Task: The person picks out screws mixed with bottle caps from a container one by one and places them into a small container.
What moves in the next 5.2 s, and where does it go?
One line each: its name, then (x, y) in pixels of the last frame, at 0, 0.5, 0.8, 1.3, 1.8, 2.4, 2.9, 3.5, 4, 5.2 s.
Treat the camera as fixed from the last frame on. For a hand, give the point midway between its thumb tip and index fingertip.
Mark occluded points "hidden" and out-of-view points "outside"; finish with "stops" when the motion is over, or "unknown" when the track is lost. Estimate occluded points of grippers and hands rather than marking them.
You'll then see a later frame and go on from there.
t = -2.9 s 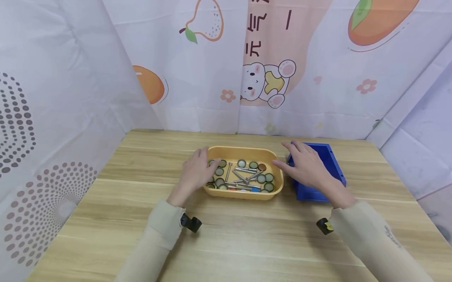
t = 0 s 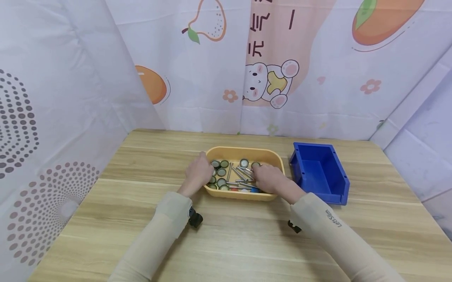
long silver screw: (246, 172) (246, 167) (248, 163) (270, 150) (303, 141) (308, 153) (308, 181) stops
right hand: (258, 176) (255, 172) (255, 169) (276, 156) (309, 147) (317, 158) (302, 152) (270, 156) (255, 174) (254, 183)

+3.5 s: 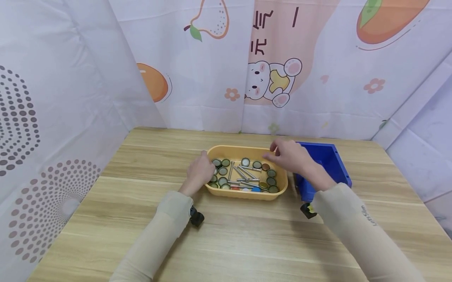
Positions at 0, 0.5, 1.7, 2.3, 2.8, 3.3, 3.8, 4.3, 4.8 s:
long silver screw: (249, 180) (249, 180) (247, 179) (250, 177) (250, 176) (247, 168) (261, 153) (278, 140) (305, 136)
right hand: (272, 155) (257, 173) (255, 182) (256, 181) (255, 182) (252, 174) (265, 161) (284, 147) (310, 143)

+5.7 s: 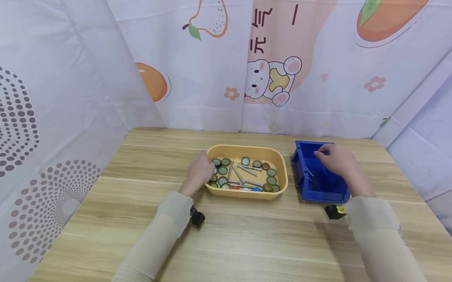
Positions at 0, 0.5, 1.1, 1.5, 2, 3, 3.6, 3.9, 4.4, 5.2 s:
long silver screw: (254, 184) (254, 184) (254, 184) (254, 184) (254, 184) (252, 180) (251, 173) (250, 171) (247, 169) (254, 157)
right hand: (322, 154) (306, 146) (277, 154) (264, 171) (260, 186) (259, 184) (258, 178) (256, 176) (255, 175) (262, 163)

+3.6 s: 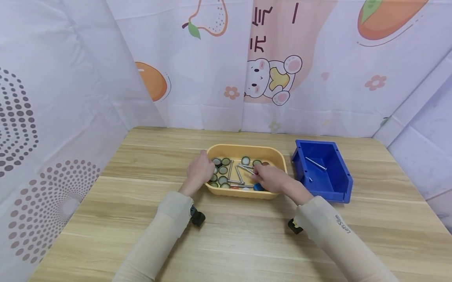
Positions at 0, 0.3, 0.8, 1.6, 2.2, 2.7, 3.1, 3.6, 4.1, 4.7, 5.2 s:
long silver screw: (251, 172) (250, 170) (248, 168) (254, 156) (276, 142) (303, 139) (311, 150) hidden hidden hidden hidden
right hand: (258, 178) (256, 175) (255, 175) (262, 163) (284, 149) (309, 146) (317, 157) (324, 161) (305, 144) (261, 157) (256, 170)

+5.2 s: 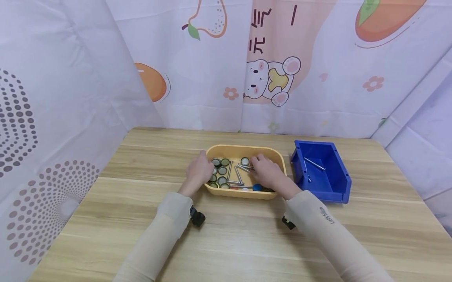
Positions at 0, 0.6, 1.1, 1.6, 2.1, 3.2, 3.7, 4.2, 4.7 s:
long silver screw: (249, 167) (249, 168) (248, 169) (244, 170) (243, 167) (272, 146) (296, 143) (310, 154) (318, 171)
right hand: (255, 171) (256, 173) (256, 172) (252, 174) (249, 173) (280, 152) (305, 149) (320, 160) (322, 163)

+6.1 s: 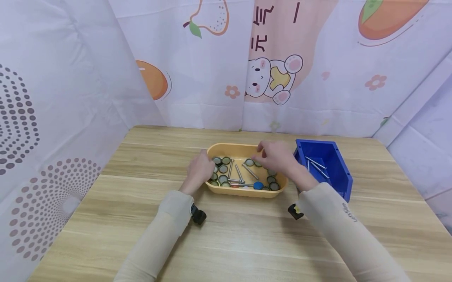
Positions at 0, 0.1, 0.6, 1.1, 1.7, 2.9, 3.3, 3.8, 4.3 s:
long silver screw: (237, 181) (237, 181) (237, 181) (236, 180) (235, 179) (236, 170) (237, 170) (246, 160) (268, 147)
right hand: (259, 156) (253, 160) (235, 181) (238, 186) (240, 184) (244, 176) (244, 177) (254, 168) (275, 155)

